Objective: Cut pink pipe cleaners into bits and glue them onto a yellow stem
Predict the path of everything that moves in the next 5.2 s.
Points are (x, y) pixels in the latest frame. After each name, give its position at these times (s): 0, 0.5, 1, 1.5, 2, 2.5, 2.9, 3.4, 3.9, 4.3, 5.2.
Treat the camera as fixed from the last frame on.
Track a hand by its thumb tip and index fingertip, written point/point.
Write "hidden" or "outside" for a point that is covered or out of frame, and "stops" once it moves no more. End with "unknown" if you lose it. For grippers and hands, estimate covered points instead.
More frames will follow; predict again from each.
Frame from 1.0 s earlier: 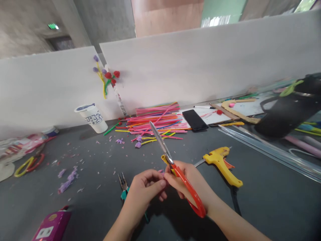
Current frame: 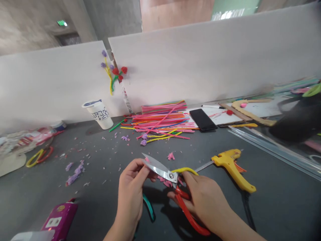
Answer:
red and yellow handled scissors: (174, 181) (175, 180) (175, 180) (183, 169) (184, 169) (178, 175) (174, 179) (175, 179) (175, 179) (174, 178) (190, 165)
small pink pipe cleaner bit: (146, 161) (147, 162) (145, 161) (166, 171) (175, 180) (153, 163) (148, 162) (147, 161) (145, 159) (146, 164) (176, 181)
left hand: (150, 165)/(151, 168) (150, 165)/(151, 165) (150, 163)/(150, 164) (166, 171)/(168, 178) (178, 183)/(176, 187) (158, 165)/(158, 168) (150, 163)/(151, 164) (150, 163)/(151, 167) (150, 162)/(150, 165) (147, 163)/(148, 165) (178, 183)/(177, 187)
right hand: (171, 193)/(180, 182) (172, 192)/(181, 184) (172, 189)/(183, 185) (174, 176)/(178, 181) (176, 177)/(179, 182) (172, 190)/(181, 182) (170, 195)/(181, 182) (172, 190)/(181, 183) (172, 187)/(183, 185) (171, 190)/(181, 181) (177, 174)/(178, 178)

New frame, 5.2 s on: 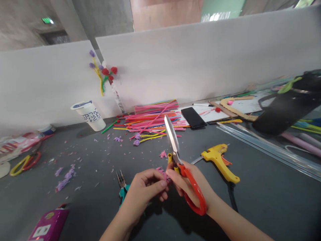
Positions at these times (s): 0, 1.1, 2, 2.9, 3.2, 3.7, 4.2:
red and yellow handled scissors: (179, 161) (164, 180) (164, 181) (164, 179) stops
small pink pipe cleaner bit: (167, 177) (134, 160) stops
left hand: (169, 179)/(167, 183) (138, 163)/(138, 166) (137, 162)/(139, 164) stops
right hand: (167, 170)/(168, 174) (161, 187)/(169, 186) (159, 189)/(168, 186) (158, 189)/(169, 184) stops

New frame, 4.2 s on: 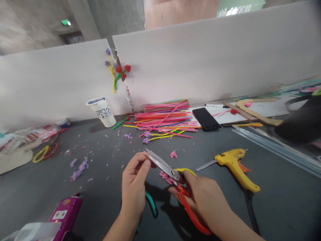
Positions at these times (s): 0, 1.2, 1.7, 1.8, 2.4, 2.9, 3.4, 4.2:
red and yellow handled scissors: (177, 178) (196, 154) (195, 155) (195, 155) (194, 156) (187, 165) (182, 169) (184, 173)
small pink pipe cleaner bit: hidden hidden (173, 153) (174, 152) (183, 166) (181, 175) (151, 153) (178, 176)
left hand: (149, 161)/(152, 160) (160, 166)/(165, 164) (177, 150)/(175, 144) (177, 150)/(174, 143) (184, 165)/(177, 162) (179, 175)/(181, 178) (155, 155)/(155, 158) (176, 183)/(184, 186)
right hand: (170, 187)/(183, 184) (190, 158)/(194, 163) unknown

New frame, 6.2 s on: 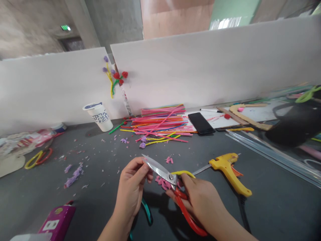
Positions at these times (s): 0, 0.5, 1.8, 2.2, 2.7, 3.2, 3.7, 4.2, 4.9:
red and yellow handled scissors: (174, 183) (173, 181) (183, 167) (181, 171) (173, 179) (174, 180) (174, 181) (175, 180) (183, 165)
small pink pipe cleaner bit: (145, 161) (144, 161) (174, 182) (171, 180) (147, 161) (146, 160) (146, 161) (146, 161) (173, 184)
left hand: (149, 164)/(149, 164) (147, 163)/(147, 162) (176, 184)/(175, 190) (170, 181)/(171, 182) (149, 163)/(151, 165) (150, 164)/(150, 167) (150, 164)/(150, 167) (150, 163)/(149, 167) (176, 189)/(175, 195)
right hand: (170, 190)/(179, 186) (170, 187)/(180, 184) (173, 177)/(175, 180) (174, 177)/(177, 181) (171, 193)/(178, 183) (172, 192)/(180, 184) (171, 192)/(181, 185) (173, 189)/(182, 186) (173, 180)/(174, 182)

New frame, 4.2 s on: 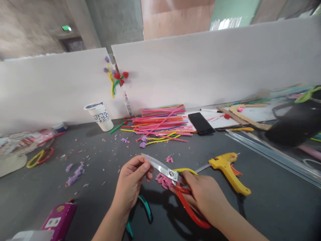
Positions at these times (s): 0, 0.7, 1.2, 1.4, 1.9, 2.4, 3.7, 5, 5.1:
red and yellow handled scissors: (175, 179) (183, 164) (181, 169) (181, 170) (179, 169) (171, 170) (171, 175) (167, 180) (167, 180)
small pink pipe cleaner bit: (146, 160) (173, 182) (172, 180) (171, 179) (150, 159) (144, 159) (146, 158) (140, 159) (140, 159)
left hand: (150, 162)/(149, 166) (176, 188)/(175, 193) (174, 182)/(172, 185) (170, 179)/(170, 183) (152, 162)/(150, 164) (146, 160)/(145, 163) (149, 163)/(149, 164) (144, 161)/(145, 161) (145, 161)/(144, 161)
right hand: (173, 187)/(182, 185) (173, 178)/(174, 181) (171, 176)/(174, 179) (174, 176)/(177, 178) (182, 180)/(186, 177) (174, 182)/(178, 169) (171, 191)/(181, 185) (167, 192)/(177, 189) (167, 192)/(177, 189)

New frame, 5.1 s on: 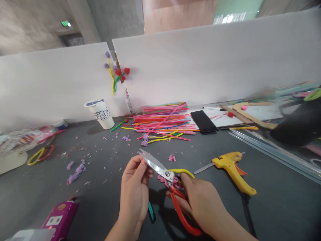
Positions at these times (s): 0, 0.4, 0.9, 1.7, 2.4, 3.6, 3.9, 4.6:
red and yellow handled scissors: (170, 179) (170, 180) (170, 178) (183, 164) (181, 168) (175, 177) stops
small pink pipe cleaner bit: (143, 157) (142, 157) (141, 156) (177, 179) (171, 172) (147, 158) stops
left hand: (148, 160)/(147, 160) (146, 160)/(147, 160) (145, 159)/(146, 159) (179, 181)/(178, 187) (172, 174)/(171, 176) (151, 161)/(151, 163) (151, 161)/(151, 162) (151, 160)/(149, 160)
right hand: (170, 191)/(181, 189) (170, 191)/(180, 189) (171, 189)/(182, 189) (177, 177)/(180, 180) (177, 176)/(184, 180) (173, 186)/(184, 182) stops

